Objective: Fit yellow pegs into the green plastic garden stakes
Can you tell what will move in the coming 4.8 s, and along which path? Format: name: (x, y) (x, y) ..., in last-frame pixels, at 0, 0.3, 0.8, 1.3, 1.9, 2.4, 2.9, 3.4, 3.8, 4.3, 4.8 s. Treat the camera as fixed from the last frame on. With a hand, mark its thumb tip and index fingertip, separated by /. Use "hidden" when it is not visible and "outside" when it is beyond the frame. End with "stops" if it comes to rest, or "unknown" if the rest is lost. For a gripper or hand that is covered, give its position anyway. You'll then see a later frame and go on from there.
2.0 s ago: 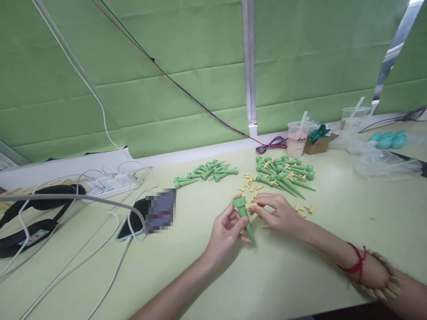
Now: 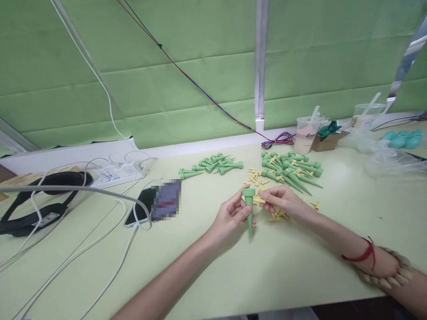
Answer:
left hand: (256, 207)/(251, 184) (250, 201)/(252, 189) (255, 205)/(258, 193) (251, 208)/(246, 186) (254, 204)/(248, 191) (255, 207)/(249, 189) (255, 207)/(248, 188) (256, 207)/(256, 192) (255, 205)/(256, 193) (256, 209)/(249, 189) (252, 201)/(246, 185)
right hand: (257, 193)/(262, 209) (256, 195)/(253, 191) (264, 198)/(254, 196) (255, 197)/(261, 213) (259, 199)/(256, 198) (258, 200)/(265, 212) (255, 192)/(260, 211) (259, 199)/(256, 209) (260, 199)/(258, 204) (256, 198)/(266, 215) (254, 199)/(256, 206)

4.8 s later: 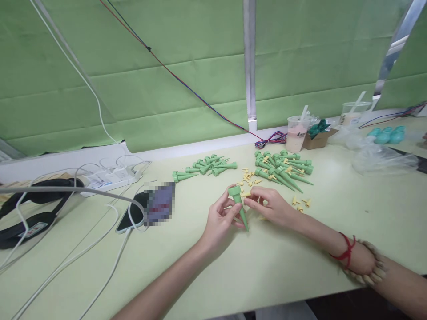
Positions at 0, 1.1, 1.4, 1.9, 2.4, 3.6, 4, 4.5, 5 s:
green plastic garden stake: (240, 205) (243, 210) (242, 211) (240, 206) (245, 214) (237, 203) (241, 210) stops
left hand: (243, 202)/(238, 186) (248, 208)/(239, 188) (245, 207)/(241, 190) (245, 203)/(239, 187) (249, 210)/(249, 202) (242, 201)/(231, 184) (246, 206)/(242, 191) (242, 202)/(242, 192) (246, 205)/(243, 191)
right hand: (245, 200)/(248, 206) (250, 196)/(259, 210) (246, 194)/(260, 211) (249, 190)/(245, 195) (249, 200)/(256, 213) (244, 202)/(248, 209) (251, 202)/(248, 201) (246, 209)/(245, 202) (250, 203)/(249, 201)

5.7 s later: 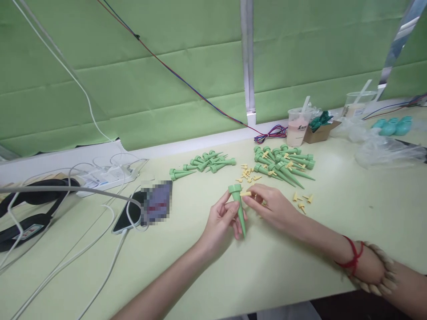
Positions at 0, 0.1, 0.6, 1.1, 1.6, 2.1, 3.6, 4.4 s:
left hand: (241, 201)/(238, 185) (238, 200)/(238, 186) (242, 201)/(249, 194) (244, 205)/(234, 185) (243, 200)/(231, 186) (246, 203)/(235, 188) (239, 198)/(248, 200) (244, 203)/(239, 186)
right hand: (244, 195)/(249, 205) (244, 196)/(243, 191) (250, 199)/(247, 200) (247, 196)/(250, 212) (244, 200)/(244, 196) (248, 197)/(253, 208) (251, 201)/(247, 199) (251, 194)/(261, 208)

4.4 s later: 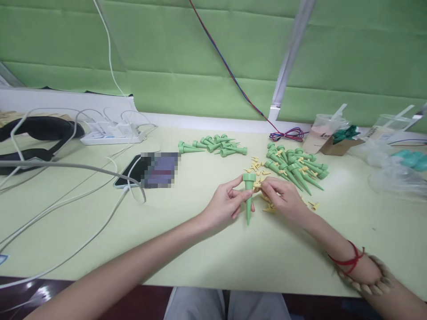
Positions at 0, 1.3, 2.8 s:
right hand: (262, 183)/(267, 200) (257, 195)/(261, 198) (259, 185)/(263, 205)

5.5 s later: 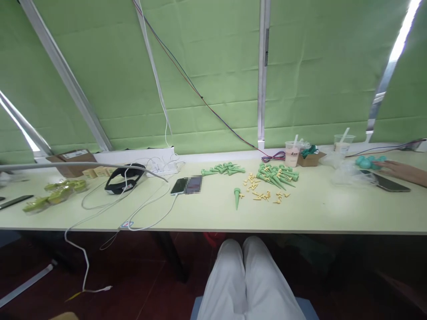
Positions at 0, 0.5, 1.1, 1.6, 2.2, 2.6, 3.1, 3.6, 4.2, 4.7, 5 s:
green plastic garden stake: (237, 197) (236, 199) (234, 208) (232, 192) (240, 196) stops
yellow valve peg: (242, 196) (241, 199) (240, 203) (233, 186) (240, 189) (244, 192) stops

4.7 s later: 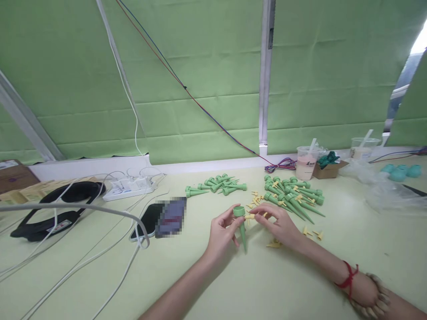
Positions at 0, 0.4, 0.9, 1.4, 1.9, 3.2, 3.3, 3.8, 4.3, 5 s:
green plastic garden stake: (242, 226) (241, 226) (242, 220) (243, 231) (243, 231) (247, 232) (247, 229) (245, 225) (283, 207) hidden
left hand: (245, 218)/(242, 205) (244, 217)/(241, 206) (246, 222)/(244, 206) (247, 219)/(247, 210) (248, 218)/(250, 214) (248, 220)/(245, 210) (247, 221)/(244, 209) (248, 220)/(241, 207) (243, 218)/(240, 212) (232, 208)/(229, 195)
right hand: (255, 216)/(251, 221) (255, 214)/(252, 223) (252, 220)/(254, 228) (254, 220)/(261, 231) (255, 217)/(257, 230) (256, 220)/(265, 233) (257, 220)/(266, 234) (246, 232)/(244, 220) (284, 210)/(285, 209) (275, 202)/(271, 199)

